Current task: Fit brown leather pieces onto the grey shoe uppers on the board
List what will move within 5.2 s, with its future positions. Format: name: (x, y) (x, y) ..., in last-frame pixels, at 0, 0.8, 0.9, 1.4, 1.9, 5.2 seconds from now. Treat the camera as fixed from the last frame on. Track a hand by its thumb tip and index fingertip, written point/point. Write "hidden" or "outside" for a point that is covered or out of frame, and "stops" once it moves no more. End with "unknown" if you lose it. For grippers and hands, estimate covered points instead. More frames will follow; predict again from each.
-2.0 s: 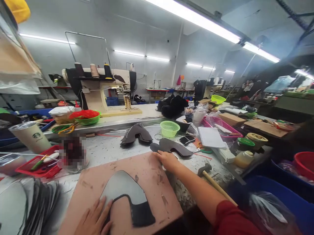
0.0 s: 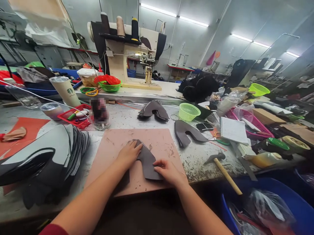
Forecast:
brown leather piece: (145, 155) (145, 154) (144, 153) (133, 157) (125, 161) (153, 105)
grey shoe upper: (55, 140) (55, 140) (55, 140) (55, 140) (55, 140) (134, 146)
left hand: (140, 150)/(142, 145) (143, 169)/(142, 144) (138, 159)/(141, 147) (129, 164)/(127, 161) (140, 208)/(143, 169) (129, 167)/(131, 157)
right hand: (154, 167)/(152, 164) (159, 181)/(147, 175) (158, 182)/(147, 179) (151, 173)/(150, 172) unknown

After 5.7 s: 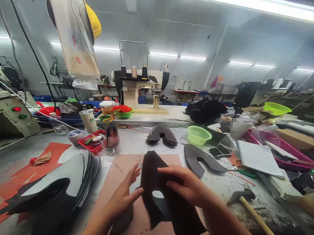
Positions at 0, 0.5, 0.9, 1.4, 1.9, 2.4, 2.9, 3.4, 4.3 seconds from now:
brown leather piece: (155, 171) (141, 177) (141, 178) (142, 177) (155, 182) (158, 183) (156, 180) (148, 182) (149, 172)
left hand: (140, 186)/(137, 166) (131, 185)/(134, 173) (131, 185)/(135, 178) (131, 184)/(135, 179) (151, 176)/(152, 169) (157, 185)/(153, 167) (149, 182)/(152, 172) (148, 192)/(143, 175) (149, 190)/(150, 171)
right hand: (168, 182)/(157, 169) (152, 182)/(146, 176) (152, 181)/(146, 175) (152, 181)/(147, 175) (169, 203)/(166, 200) (174, 209)/(171, 208) (172, 218)/(159, 216) (161, 196)/(151, 191) (169, 226)/(161, 223)

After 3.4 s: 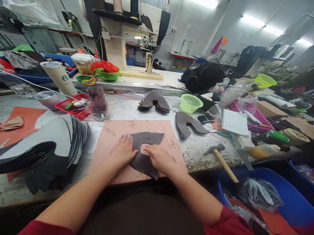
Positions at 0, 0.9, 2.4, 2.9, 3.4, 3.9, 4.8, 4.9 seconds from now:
brown leather piece: (138, 144) (138, 136) (153, 95) stops
grey shoe upper: (56, 133) (56, 133) (56, 133) (82, 136) (107, 138) (134, 141) stops
left hand: (138, 151)/(132, 138) (139, 149)/(140, 135) unknown
right hand: (150, 153)/(141, 150) (157, 172)/(151, 170) (164, 96)/(164, 94) (189, 120)/(187, 121) (192, 120)/(188, 121) (189, 124)/(189, 120) (193, 121)/(195, 114) (192, 121)/(191, 114)

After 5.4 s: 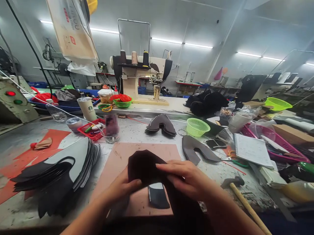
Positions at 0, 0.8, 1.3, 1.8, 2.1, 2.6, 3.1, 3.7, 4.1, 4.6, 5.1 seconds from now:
brown leather piece: (146, 166) (139, 168) (139, 168) (151, 173) (154, 174) (150, 170) (141, 167) (133, 171) (134, 171) (134, 171) (142, 165)
left hand: (141, 178)/(141, 159) (130, 171)/(134, 166) (131, 170)/(134, 166) (147, 169)/(149, 162) (153, 178)/(150, 160) (143, 175)/(147, 163) (144, 181)/(137, 160) (148, 198)/(148, 180) (151, 227)/(156, 189) (148, 213)/(153, 188) (144, 177)/(142, 165)
right hand: (170, 175)/(153, 165) (149, 170)/(144, 165) (149, 170)/(145, 165) (163, 194)/(161, 191) (167, 199)/(165, 198) (165, 210)/(154, 207) (154, 185)/(154, 186) (161, 191)/(161, 185) (168, 198)/(166, 187) (141, 205)/(143, 182) (151, 197)/(153, 183)

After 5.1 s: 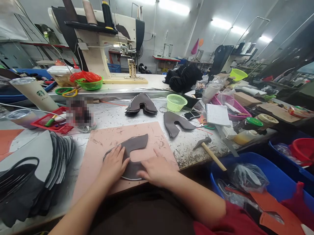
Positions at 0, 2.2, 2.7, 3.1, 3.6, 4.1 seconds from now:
brown leather piece: (123, 149) (139, 99) stops
brown leather piece: (172, 118) (167, 121) (147, 122) (131, 150) (123, 150) (125, 148)
grey shoe upper: (39, 148) hidden (126, 147) (118, 145) hidden hidden
right hand: (135, 174)/(137, 162) (175, 120)/(176, 121) (156, 134)/(146, 131) (137, 147)/(130, 141) (135, 148)/(130, 145) (136, 147)/(130, 144)

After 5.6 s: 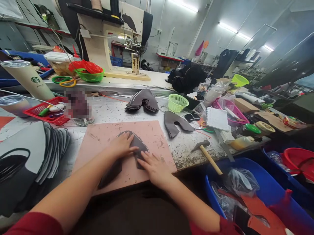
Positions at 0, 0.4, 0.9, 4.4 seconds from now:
brown leather piece: (138, 144) (120, 145) (124, 155) (142, 98)
grey shoe upper: (30, 140) (30, 140) (30, 140) (110, 141)
left hand: (137, 148)/(133, 135) (115, 146)/(110, 144) (126, 173)/(129, 158) (91, 157)/(88, 142)
right hand: (149, 168)/(139, 159) (147, 159)/(143, 152) (154, 153)/(149, 152) (176, 125)/(176, 122)

